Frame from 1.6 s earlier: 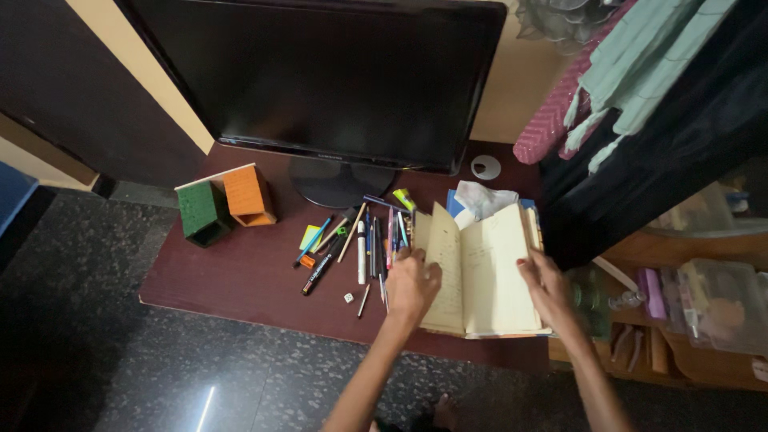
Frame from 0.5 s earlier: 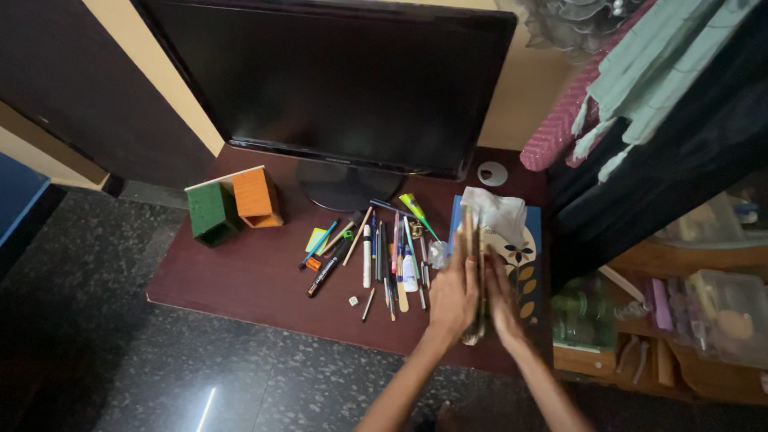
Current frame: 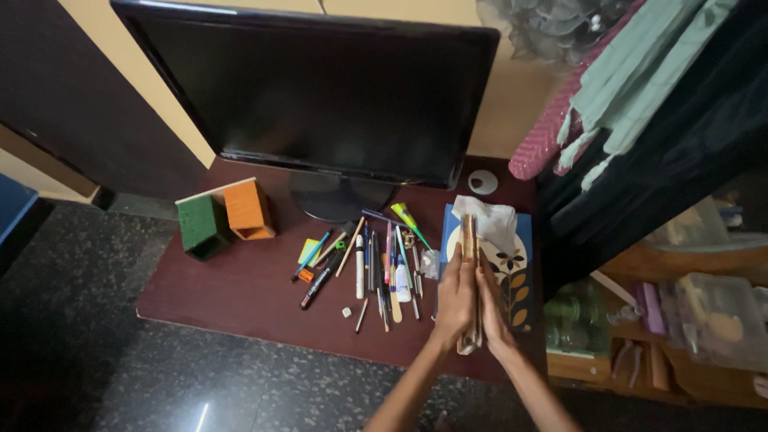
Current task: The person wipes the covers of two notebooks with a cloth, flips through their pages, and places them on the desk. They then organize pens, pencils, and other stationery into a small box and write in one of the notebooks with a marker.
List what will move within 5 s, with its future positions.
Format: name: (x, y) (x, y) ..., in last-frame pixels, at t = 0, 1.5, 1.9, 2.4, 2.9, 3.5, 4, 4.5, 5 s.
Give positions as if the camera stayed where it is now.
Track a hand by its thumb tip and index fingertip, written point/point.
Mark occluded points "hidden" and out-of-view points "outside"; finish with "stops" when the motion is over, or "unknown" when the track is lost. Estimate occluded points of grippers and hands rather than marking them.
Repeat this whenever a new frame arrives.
orange patterned notebook: (469, 283) (493, 275) (492, 277) (491, 277) (489, 275) (486, 276) (483, 279) (473, 274) (474, 276)
left hand: (464, 262)/(459, 247) (488, 254)/(476, 234) (478, 247)/(470, 235) (477, 247)/(472, 234) (474, 252)/(470, 239) (458, 250)/(457, 240) (464, 253)/(453, 237) (476, 251)/(457, 224) (487, 266)/(460, 227)
right hand: (483, 274)/(480, 257) (487, 222)/(503, 198) (483, 217)/(500, 193) (483, 216)/(504, 192) (480, 210)/(495, 192) (490, 209)/(480, 207) (474, 212)/(486, 219) (491, 245)/(485, 227) (480, 271)/(482, 248)

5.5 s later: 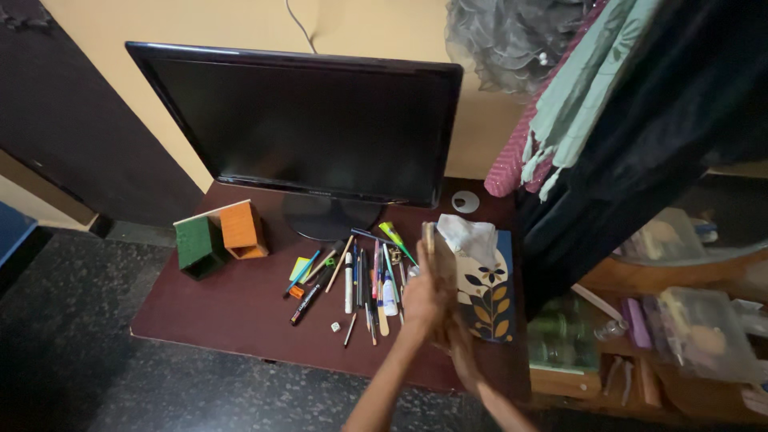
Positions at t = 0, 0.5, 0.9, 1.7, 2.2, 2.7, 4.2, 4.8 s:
orange patterned notebook: (445, 292) (429, 306) (366, 306) (196, 325) stops
white wiping cloth: (469, 238) (469, 238) (469, 238) (469, 238) (459, 240) (461, 247) (489, 244) (487, 244)
left hand: (438, 283)/(413, 246) (406, 302)/(389, 277) (345, 315)/(334, 296) (197, 344)/(187, 343) (255, 327)/(239, 306) (423, 335)/(410, 305) (419, 329)/(412, 310) (423, 333)/(413, 318)
right hand: (451, 320)/(444, 308) (453, 311)/(451, 298) (445, 287)/(428, 284) (425, 320)/(421, 311) (469, 265)/(474, 251) (449, 277)/(453, 252) (468, 226)/(480, 206) (464, 222)/(480, 204)

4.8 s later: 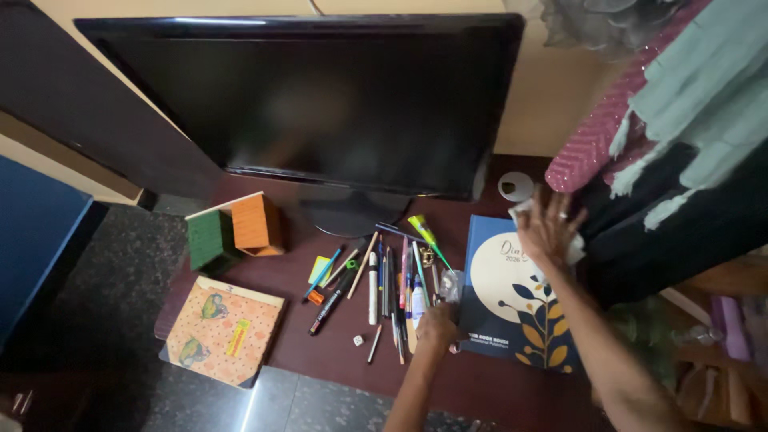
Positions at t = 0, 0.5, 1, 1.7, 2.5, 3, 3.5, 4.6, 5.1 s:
blue diary with leaf design: (520, 290) (520, 290) (520, 290) (520, 290) (520, 290) (520, 290) (520, 290) (560, 276) (508, 317)
white wiping cloth: (547, 233) (493, 243) (496, 363) (486, 243) (494, 280) (541, 336) (556, 352) (618, 363) (505, 414)
left hand: (465, 336)/(455, 316) (456, 333)/(446, 321) (434, 341)/(432, 327) (459, 337)/(448, 322) (467, 334)/(456, 326) (463, 332)/(452, 328) (455, 331)/(452, 329) (538, 360)/(519, 326) (495, 339)/(500, 324)
right hand: (518, 208)/(539, 184) (466, 224)/(481, 192) (467, 344)/(489, 306) (467, 216)/(502, 191) (471, 260)/(486, 232) (518, 288)/(547, 263) (538, 312)/(568, 289) (623, 320)/(627, 318) (494, 417)/(496, 384)

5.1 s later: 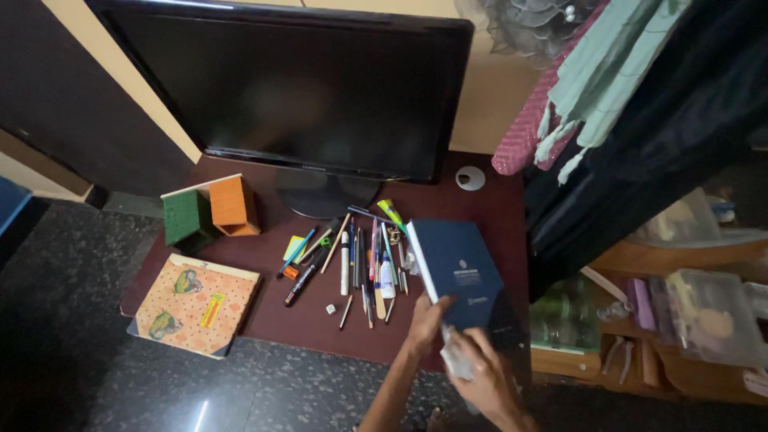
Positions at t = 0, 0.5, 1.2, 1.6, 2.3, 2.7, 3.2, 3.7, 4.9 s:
blue diary with leaf design: (462, 278) (476, 295) (461, 290) (466, 285) (472, 291) stops
white wiping cloth: (458, 358) (463, 319) (468, 270) (480, 243) (449, 304) (485, 315) (456, 304) (412, 247) (537, 345)
left hand: (450, 297)/(455, 288) (431, 305)/(448, 306) (435, 305)/(437, 300) (429, 301)/(436, 297) (417, 292)/(446, 289) (413, 285)/(441, 291) (414, 286)/(442, 288) (414, 285)/(442, 291) (466, 293)/(454, 284)
right hand: (449, 364)/(451, 334) (463, 325)/(473, 291) (475, 275)/(478, 244) (473, 245)/(479, 218) (452, 310)/(453, 277) (479, 323)/(485, 289) (459, 318)/(465, 283) (408, 242)/(406, 220) (549, 334)/(553, 332)

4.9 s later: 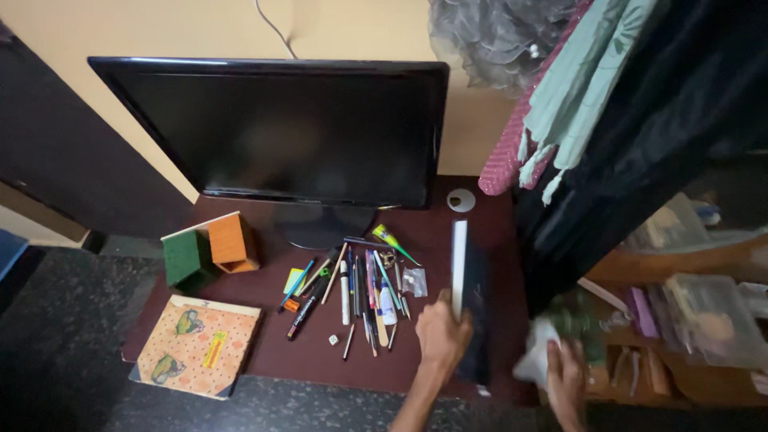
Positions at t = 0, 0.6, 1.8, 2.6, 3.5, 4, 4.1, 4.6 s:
blue diary with leaf design: (470, 302) (476, 291) (497, 259) (480, 293) (474, 301) stops
white wiping cloth: (539, 354) (448, 326) (511, 284) (458, 272) (529, 247) (583, 260) (573, 273) (541, 292)
left hand: (463, 308)/(450, 300) (451, 342)/(436, 295) (492, 284)/(475, 258) (456, 323)/(444, 297) (441, 339)/(430, 314) (442, 343)/(431, 317) (441, 340)/(432, 315) (443, 344)/(431, 322)
right hand: (549, 342)/(553, 339) (445, 342)/(440, 352) (518, 272)/(507, 262) (488, 270)/(468, 281) (541, 252)/(520, 248) (603, 239)/(582, 240) (595, 252)/(573, 244) (542, 276)/(535, 262)

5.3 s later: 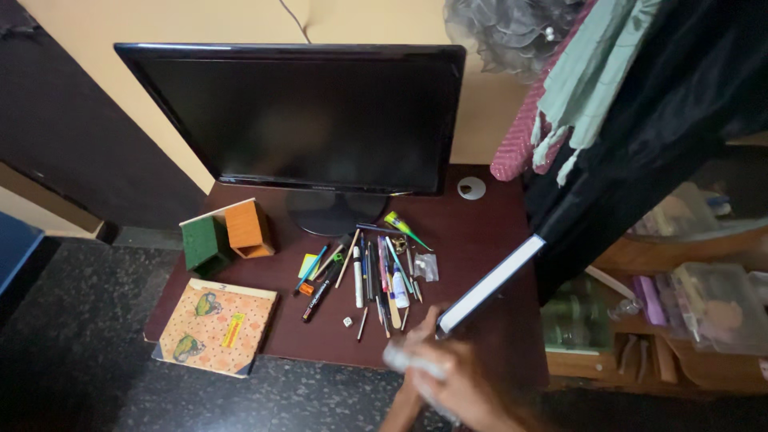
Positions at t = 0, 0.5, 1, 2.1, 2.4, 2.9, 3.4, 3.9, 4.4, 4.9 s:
blue diary with leaf design: (490, 288) (483, 295) (477, 312) (482, 303) (472, 300) (452, 301) (484, 304) (451, 306) (444, 313) (459, 304)
white wiping cloth: (416, 365) (505, 275) (555, 323) (397, 322) (412, 321) (538, 274) (542, 320) (456, 258) (461, 281) (534, 275)
left hand: (448, 330)/(447, 313) (441, 337)/(435, 322) (438, 335)/(438, 314) (407, 344)/(401, 322) (415, 344)/(411, 322) (419, 323)/(415, 299) (449, 323)/(458, 292) (430, 320)/(417, 285) (428, 323)/(413, 278) (429, 321)/(419, 300)
right hand: (411, 368)/(396, 355) (498, 313)/(483, 258) (513, 313)/(509, 299) (405, 341)/(393, 334) (428, 300)/(409, 307) (470, 308)/(468, 287) (519, 305)/(512, 283) (502, 268)/(478, 261) (489, 287)/(466, 297) (546, 283)/(550, 270)

